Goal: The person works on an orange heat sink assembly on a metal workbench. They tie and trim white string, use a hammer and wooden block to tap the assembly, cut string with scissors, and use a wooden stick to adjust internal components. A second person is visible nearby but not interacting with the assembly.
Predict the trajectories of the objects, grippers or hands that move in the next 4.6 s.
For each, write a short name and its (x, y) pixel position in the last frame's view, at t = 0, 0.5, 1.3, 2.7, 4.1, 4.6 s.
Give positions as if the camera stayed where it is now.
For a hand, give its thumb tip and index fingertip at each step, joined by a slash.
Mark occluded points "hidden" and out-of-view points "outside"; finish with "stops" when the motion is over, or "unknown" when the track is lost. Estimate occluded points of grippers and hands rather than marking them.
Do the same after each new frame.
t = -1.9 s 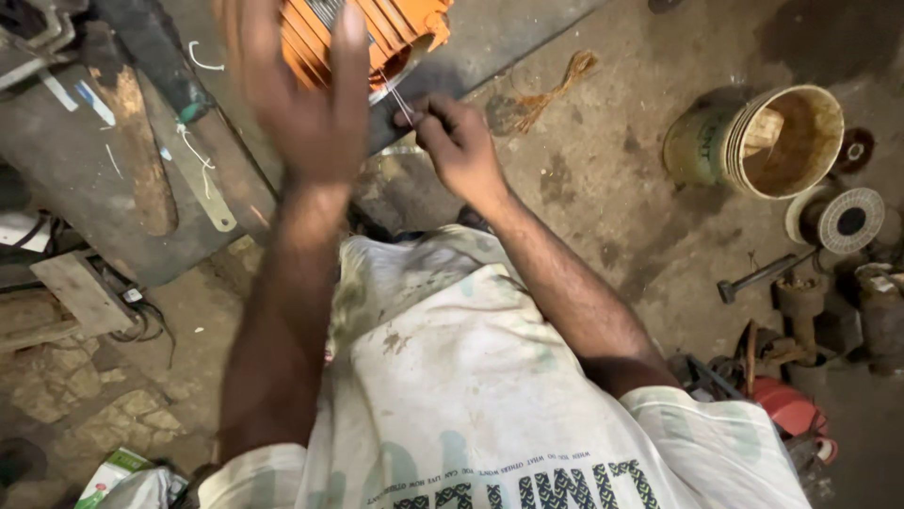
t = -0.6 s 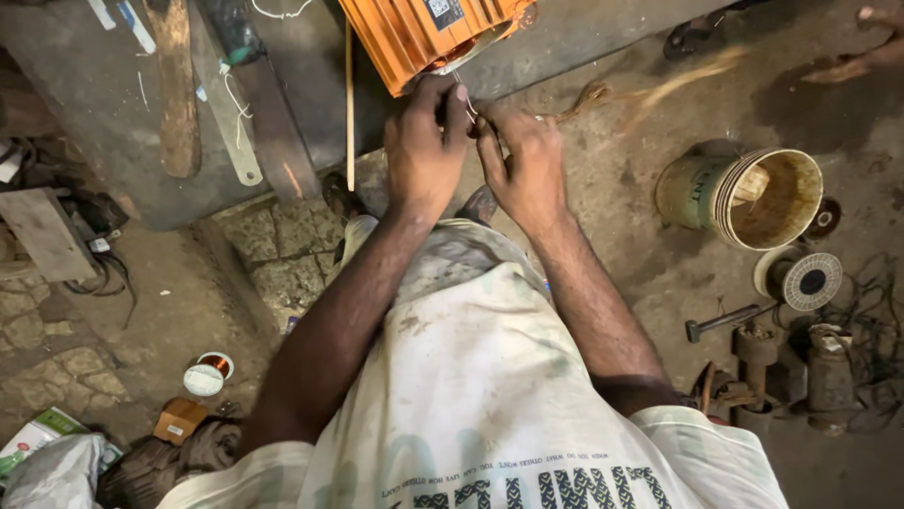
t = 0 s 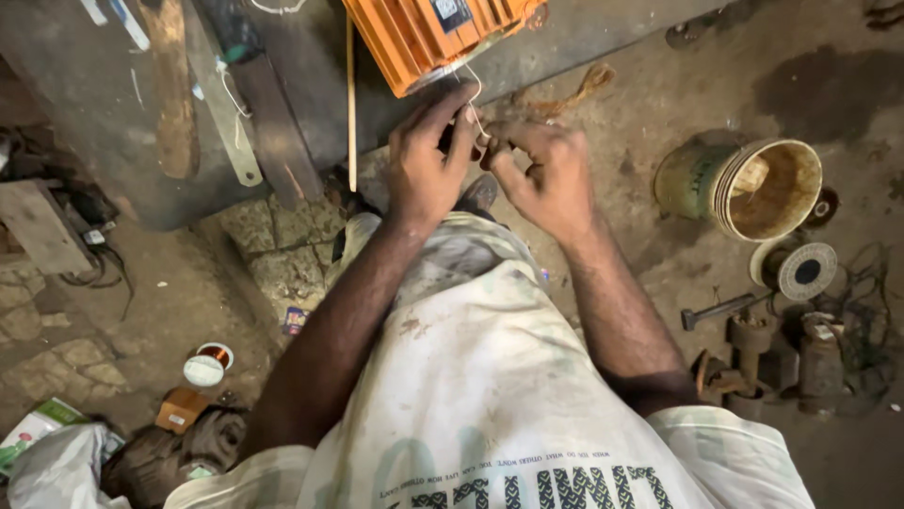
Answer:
white string: (475, 102) (468, 89) (474, 110) (452, 94) (461, 93) (461, 91)
left hand: (469, 113)/(467, 85) (469, 117)/(470, 93) (458, 108)/(461, 72) (448, 117)/(448, 99) stops
right hand: (501, 150)/(489, 133) (482, 126)/(488, 104) (491, 144)/(500, 136) (458, 70)/(460, 81) (473, 63)/(470, 75) (478, 50)/(483, 79)

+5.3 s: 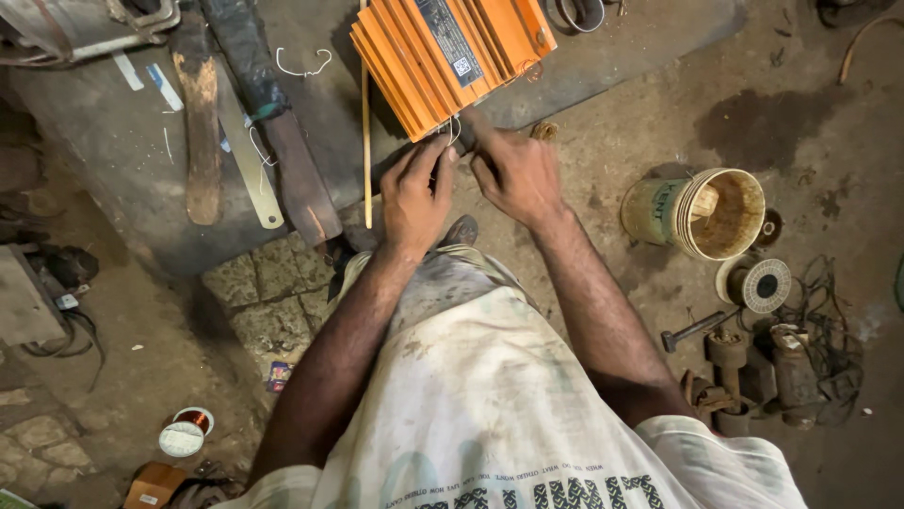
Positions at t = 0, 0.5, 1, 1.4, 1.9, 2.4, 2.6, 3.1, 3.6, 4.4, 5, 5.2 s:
left hand: (451, 153)/(447, 136) (448, 152)/(441, 130) (448, 152)/(438, 125) (447, 154)/(437, 127) (448, 153)/(433, 119) (447, 153)/(434, 123) (445, 153)/(433, 121) (444, 153)/(429, 118) (443, 154)/(434, 120) (451, 147)/(448, 107) (450, 142)/(438, 86) (453, 144)/(440, 89)
right hand: (476, 156)/(468, 101) (465, 157)/(466, 96) (462, 159)/(456, 97) (474, 143)/(474, 88) (465, 153)/(454, 92) (458, 147)/(451, 86) (456, 139)/(451, 84) (464, 141)/(451, 87) (460, 144)/(452, 85) (499, 111)/(497, 67) (497, 117)/(495, 68) (503, 105)/(500, 66)

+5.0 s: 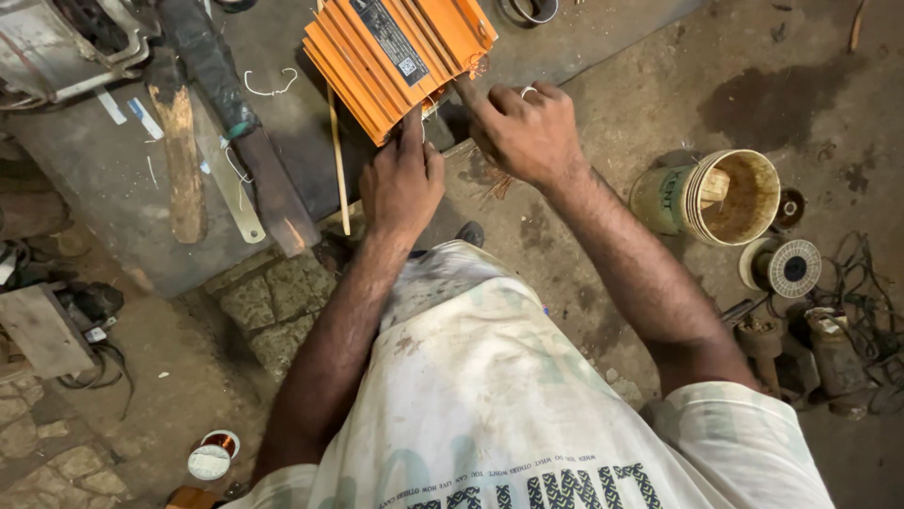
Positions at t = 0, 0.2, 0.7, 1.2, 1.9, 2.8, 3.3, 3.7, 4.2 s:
white string: (424, 130) (424, 127) (424, 118) (414, 131) (421, 117) (417, 122) (421, 110) stops
left hand: (429, 147)/(410, 94) (431, 149)/(412, 96) (431, 145)/(413, 94) (433, 139)/(402, 109) (432, 130)/(427, 125) (429, 135)/(431, 126) (426, 119)/(431, 118) stops
right hand: (472, 117)/(461, 70) (477, 106)/(467, 68) (477, 106)/(458, 84) (460, 112)/(452, 90) (445, 117)/(443, 103) (432, 123)/(427, 115) (443, 120)/(439, 120) (447, 124)/(443, 112) (447, 125)/(442, 110)

